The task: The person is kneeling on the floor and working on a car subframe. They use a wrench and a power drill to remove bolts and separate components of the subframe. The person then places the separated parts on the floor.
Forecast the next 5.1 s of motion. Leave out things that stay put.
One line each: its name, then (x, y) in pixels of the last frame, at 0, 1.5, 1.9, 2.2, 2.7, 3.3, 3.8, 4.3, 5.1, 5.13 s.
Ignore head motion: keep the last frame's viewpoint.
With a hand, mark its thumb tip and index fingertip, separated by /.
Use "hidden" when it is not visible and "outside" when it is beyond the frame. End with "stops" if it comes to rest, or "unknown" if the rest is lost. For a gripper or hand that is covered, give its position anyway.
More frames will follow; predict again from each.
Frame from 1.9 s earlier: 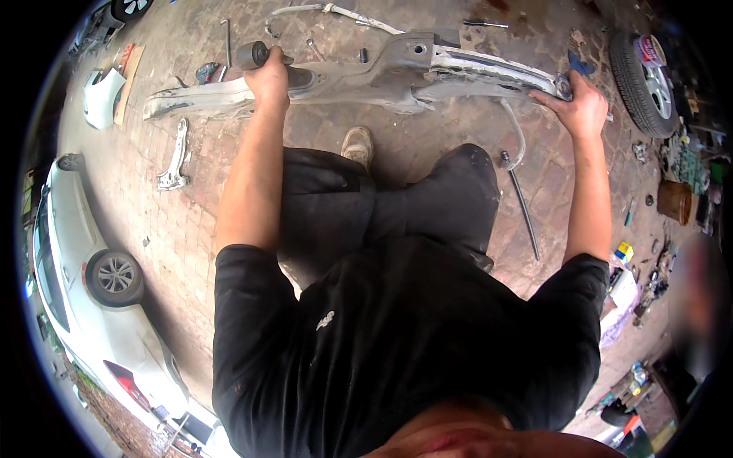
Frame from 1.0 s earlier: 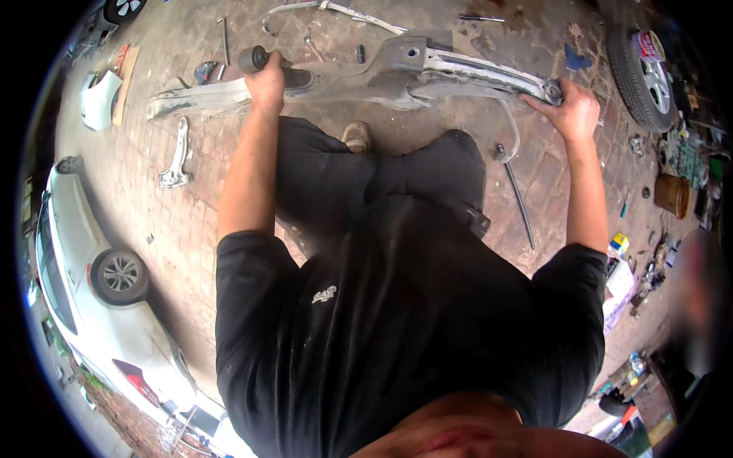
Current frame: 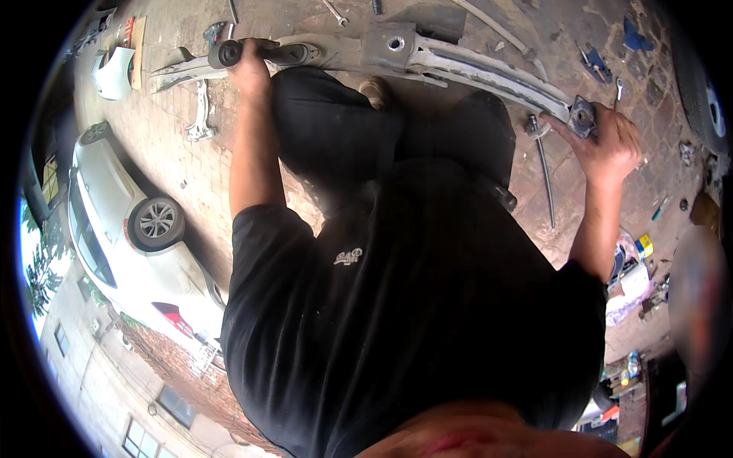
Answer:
grey metal car subframe: (326, 54) (334, 68) (329, 84) (320, 82) (325, 83) (328, 70) (327, 62) stops
silver control arm: (493, 77) (505, 98) (505, 106) (506, 102) (510, 149) (486, 137) (517, 100) (509, 95) (501, 100) (500, 105)
left hand: (254, 44)/(263, 43) (271, 35)/(269, 32) (269, 39)/(267, 36) (269, 38)/(263, 35) (266, 64)/(264, 66) (264, 45)/(258, 41) (290, 8)/(290, 7) (288, 5)/(288, 6) outside outside
right hand: (552, 120)/(592, 114) (562, 157)/(586, 122) (558, 160)/(584, 144) (561, 169)/(579, 144) (575, 201)/(560, 162) (554, 206)/(552, 166) (566, 165)/(599, 156) (559, 150)/(596, 150) (546, 152)/(579, 169) (538, 159)/(571, 179)

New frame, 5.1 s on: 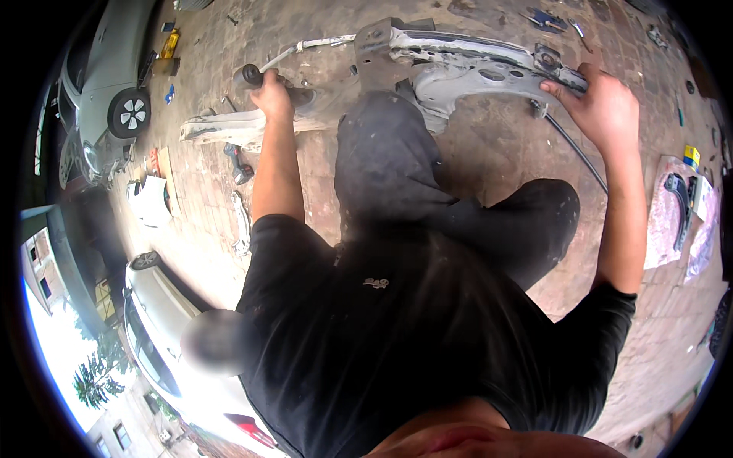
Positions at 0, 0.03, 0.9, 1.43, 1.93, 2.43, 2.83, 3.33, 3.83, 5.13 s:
grey metal car subframe: (326, 101) (327, 101) (325, 100) (335, 89) (333, 83) (340, 78) (330, 113) (335, 152) (326, 142) (326, 134)
silver control arm: (487, 66) (488, 70) (494, 79) (503, 92) (495, 75) (499, 71) (506, 110) (498, 125) (495, 135) (492, 146)
left hand: (275, 69)/(277, 71) (275, 71)/(277, 73) (277, 76)/(280, 76) (275, 82)/(276, 83) (282, 78)/(284, 81) (288, 73)/(290, 75) (279, 113)/(281, 113) (280, 157)/(280, 159) (276, 144)/(275, 145) (276, 125)/(278, 126)
right hand: (550, 84)/(588, 84) (548, 94)/(588, 97) (583, 100)/(613, 94) (584, 120)/(614, 113) (578, 91)/(606, 79) (576, 75)/(602, 63) (588, 131)/(619, 118) (547, 126)/(570, 90) (552, 136)/(571, 102) (544, 166)/(575, 139)

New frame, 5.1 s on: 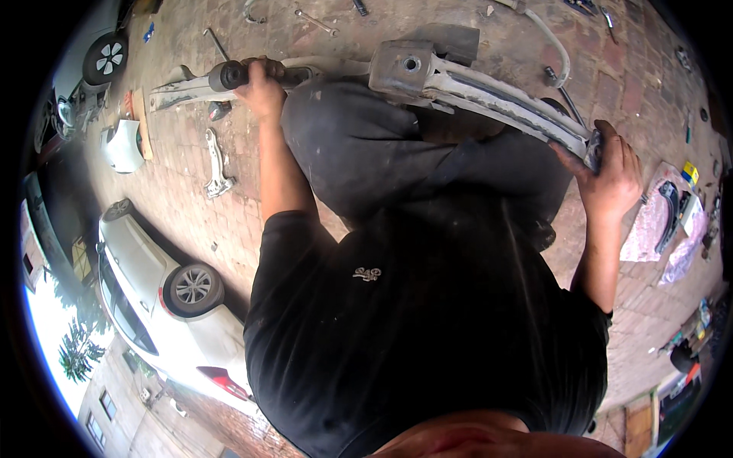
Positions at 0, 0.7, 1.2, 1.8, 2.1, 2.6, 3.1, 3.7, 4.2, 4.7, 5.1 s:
grey metal car subframe: (321, 69) (317, 69) (321, 63) (357, 52) (362, 50) (363, 52) (359, 60) (319, 92) (317, 86) (259, 92) (315, 69)
silver control arm: (510, 108) (507, 105) (502, 68) (513, 66) (520, 66) (519, 67) (525, 75) (515, 69) (508, 78) (302, 130) (280, 108)
left hand: (259, 59)/(261, 61) (256, 67)/(256, 69) (259, 44)/(264, 46) (252, 31)/(254, 32) (251, 28)/(249, 26) (251, 29)/(255, 28) (246, 36)/(252, 36) (272, 35)/(278, 36) (288, 40)/(294, 40) (283, 92)/(283, 62) (207, 84)/(205, 83)
right hand: (562, 140)/(600, 123) (565, 140)/(602, 127) (572, 90)/(602, 68) (565, 76)/(600, 64) (566, 70)/(604, 64) (563, 72)/(603, 64) (566, 81)/(606, 73) (578, 85)/(611, 62) (612, 115)/(640, 80) (240, 20)/(260, 20) (291, 9)/(303, 5)

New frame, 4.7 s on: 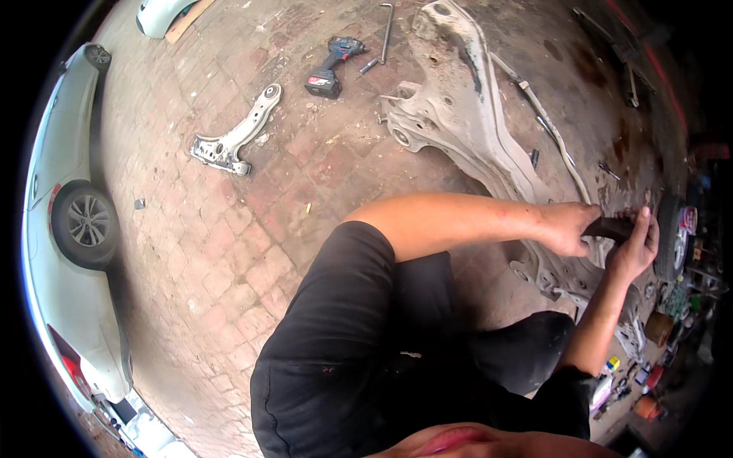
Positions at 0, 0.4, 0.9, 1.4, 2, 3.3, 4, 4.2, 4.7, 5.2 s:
grey metal car subframe: (506, 181) (522, 202) (514, 193) (532, 180) (602, 272) (558, 271) (566, 287) (575, 286) (555, 268) (543, 262)
silver control arm: (628, 321) (625, 295) (619, 262) (657, 291) (648, 356) (612, 328) (616, 350) (618, 353) (616, 349) (614, 345)
L-shaped steel pry bar: (387, 32) (387, 32) (390, 34) (385, 17) outside (679, 190) (606, 418) (595, 416) (564, 449) (566, 425)
left hand: (581, 248)/(589, 224) (407, 67)/(401, 61) (382, 66)/(379, 64) (391, 58)/(389, 62) (437, 38)/(410, 69) (629, 215)/(623, 211) (621, 231)/(610, 220) (619, 236)/(607, 223) (609, 216)/(601, 211) (612, 205)/(607, 203)
right hand: (644, 211)/(633, 212) (653, 252)/(647, 245) (642, 257)/(631, 261) (631, 243)/(624, 245) (626, 241)/(643, 208) (627, 277)/(642, 264) (606, 412)/(599, 395) (583, 395)/(571, 392) (552, 436)/(538, 428) (524, 416)/(519, 414)

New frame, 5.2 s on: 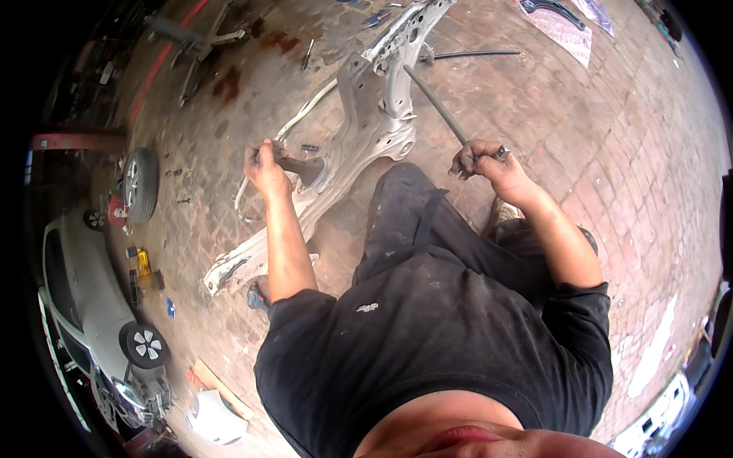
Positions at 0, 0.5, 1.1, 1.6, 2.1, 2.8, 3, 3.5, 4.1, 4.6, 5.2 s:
grey metal car subframe: (332, 177) (333, 180) (331, 180) (331, 180) (330, 180) (331, 177) (328, 179) (331, 175) (335, 168) (330, 156) (326, 141)
silver control arm: (407, 40) (403, 52) (403, 59) (401, 64) (403, 67) (407, 61) (405, 59) (405, 57) (408, 50) (385, 21) (394, 19)
L-shaped steel pry bar: (456, 126) (430, 134) (405, 139) (406, 137) (409, 128) (418, 115) (421, 110) (416, 100) (437, 88) (418, 56) (439, 29)
left hand: (266, 141)/(268, 143) (265, 145)/(266, 145) (265, 142)/(268, 145) (265, 141)/(266, 145) (267, 142)/(269, 146) (272, 144)/(273, 147) (269, 146)/(269, 149) (268, 149)/(269, 151) (255, 160)/(258, 161) (243, 167)/(251, 167) (252, 162)/(257, 166)
right hand: (475, 162)/(471, 170) (454, 190)/(444, 190) (414, 194)/(411, 192) (416, 191)/(415, 186) (422, 174)/(416, 170) (437, 150)/(429, 143) (451, 145)/(444, 136) (434, 133)/(420, 121) (460, 166)/(459, 158) (475, 119)/(473, 106) (483, 38)/(480, 36)

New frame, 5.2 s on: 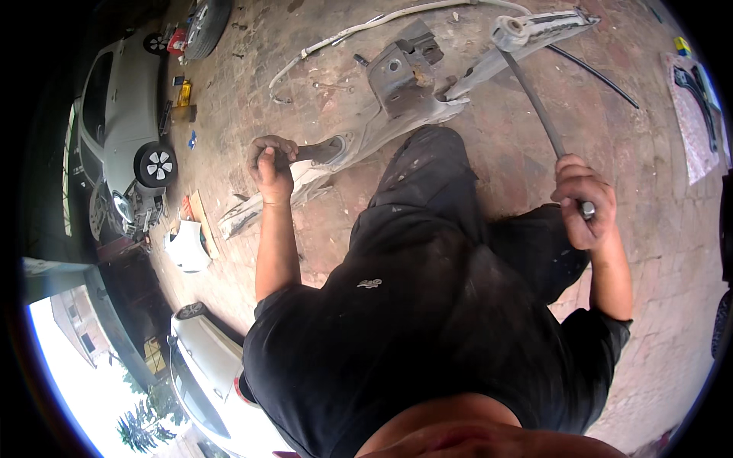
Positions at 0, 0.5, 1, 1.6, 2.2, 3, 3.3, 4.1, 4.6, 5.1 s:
grey metal car subframe: (353, 147) (359, 146) (354, 150) (352, 145) (344, 149) (351, 139) (347, 145) (335, 156) (328, 200) (387, 227)
silver control arm: (521, 46) (530, 84) (530, 84) (528, 78) (574, 142) (606, 143) (613, 142) (599, 132) stops
L-shaped steel pry bar: (547, 126) (535, 175) (633, 216) hidden hidden (611, 252) stops
left hand: (267, 150)/(275, 147) (261, 143)/(269, 141) (257, 139)/(266, 136) (262, 144)/(270, 142) (260, 123)/(269, 121) (251, 120)/(261, 117) (249, 132)/(258, 129) (297, 129)/(297, 145) (281, 257)/(297, 246) (421, 335)/(422, 328)
right hand: (574, 193)/(570, 193) (571, 242)/(572, 241) (627, 231)/(627, 223) (591, 69)/(580, 82) (623, 160)/(618, 157) (617, 188)/(614, 195) (567, 96)/(575, 95) (378, 108)/(393, 68) (347, 164)/(351, 182) (428, 278)/(439, 277)

